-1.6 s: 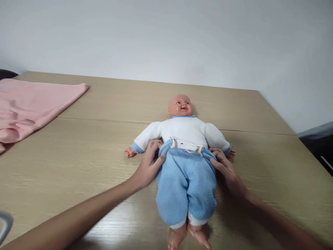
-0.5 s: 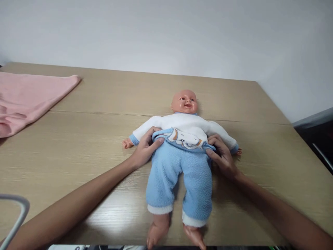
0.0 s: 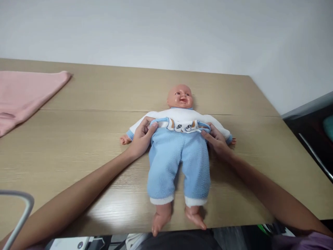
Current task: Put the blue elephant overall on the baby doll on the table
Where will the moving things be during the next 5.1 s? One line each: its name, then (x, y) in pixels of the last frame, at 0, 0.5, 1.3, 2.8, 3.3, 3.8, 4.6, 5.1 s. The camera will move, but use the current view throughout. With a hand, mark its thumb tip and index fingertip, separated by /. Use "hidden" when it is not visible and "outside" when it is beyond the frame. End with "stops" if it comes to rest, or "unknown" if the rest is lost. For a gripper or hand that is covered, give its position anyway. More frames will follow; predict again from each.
left hand: (159, 123)/(156, 127) (159, 127)/(154, 131) (159, 134)/(157, 136) (159, 128)/(161, 123) (158, 126)/(162, 122) (159, 127)/(158, 130) (154, 122)/(154, 128) (155, 122)/(155, 126)

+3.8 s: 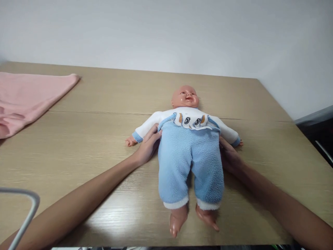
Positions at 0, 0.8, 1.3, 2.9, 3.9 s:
blue elephant overall: (191, 156) (188, 156) (188, 156) (185, 162) (186, 160)
left hand: (164, 131)/(163, 133) (160, 125)/(159, 131) (161, 126)/(160, 129) (160, 144)/(162, 140) (147, 129)/(149, 128)
right hand: (214, 133)/(207, 138) (218, 135)/(213, 136) (212, 131)/(214, 133) (165, 116)/(157, 113) (169, 124)/(173, 122)

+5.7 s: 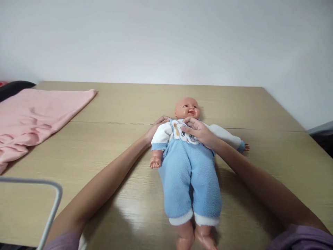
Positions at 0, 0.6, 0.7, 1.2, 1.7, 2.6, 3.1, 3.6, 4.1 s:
left hand: (173, 121)/(168, 122) (176, 121)/(173, 122) (175, 121)/(170, 123) (171, 137)/(173, 128) (157, 145)/(157, 132) (202, 134)/(197, 125) (213, 135)/(209, 130) (218, 143)/(219, 141) (214, 132)/(210, 129)
right hand: (180, 128)/(183, 126) (183, 126)/(187, 124) (182, 126)/(187, 125) (188, 128)/(191, 128) (191, 127)/(198, 131) (228, 149)/(230, 136) (241, 131)/(243, 121) (207, 142)/(218, 131) (217, 145)/(215, 143)

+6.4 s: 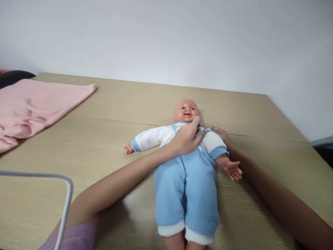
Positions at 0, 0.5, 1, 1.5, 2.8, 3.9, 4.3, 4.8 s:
left hand: (207, 130)/(203, 129) (200, 128)/(199, 126) (197, 130)/(201, 126) (201, 130)/(202, 128) (206, 130)/(204, 128) (215, 153)/(216, 144) (216, 143)/(216, 134) (211, 137)/(212, 131)

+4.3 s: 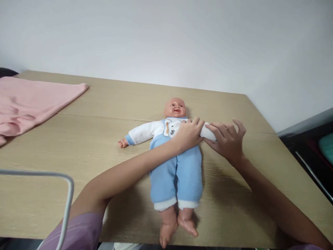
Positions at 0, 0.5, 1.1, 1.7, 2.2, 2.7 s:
baby doll in white shirt: (176, 145) (174, 145) (174, 145) (168, 143) (163, 140) (160, 138)
blue elephant overall: (176, 162) (174, 163) (172, 164) (166, 164) (160, 161) (158, 158)
left hand: (201, 135)/(201, 127) (196, 130)/(197, 124) (185, 122)/(182, 117) (166, 112)/(166, 114) (153, 106)/(158, 106) (145, 105)/(153, 104)
right hand: (206, 135)/(206, 126) (199, 137)/(202, 123) (191, 150)/(187, 141) (181, 142)/(178, 143) (175, 147)/(169, 143) (172, 129)/(168, 132)

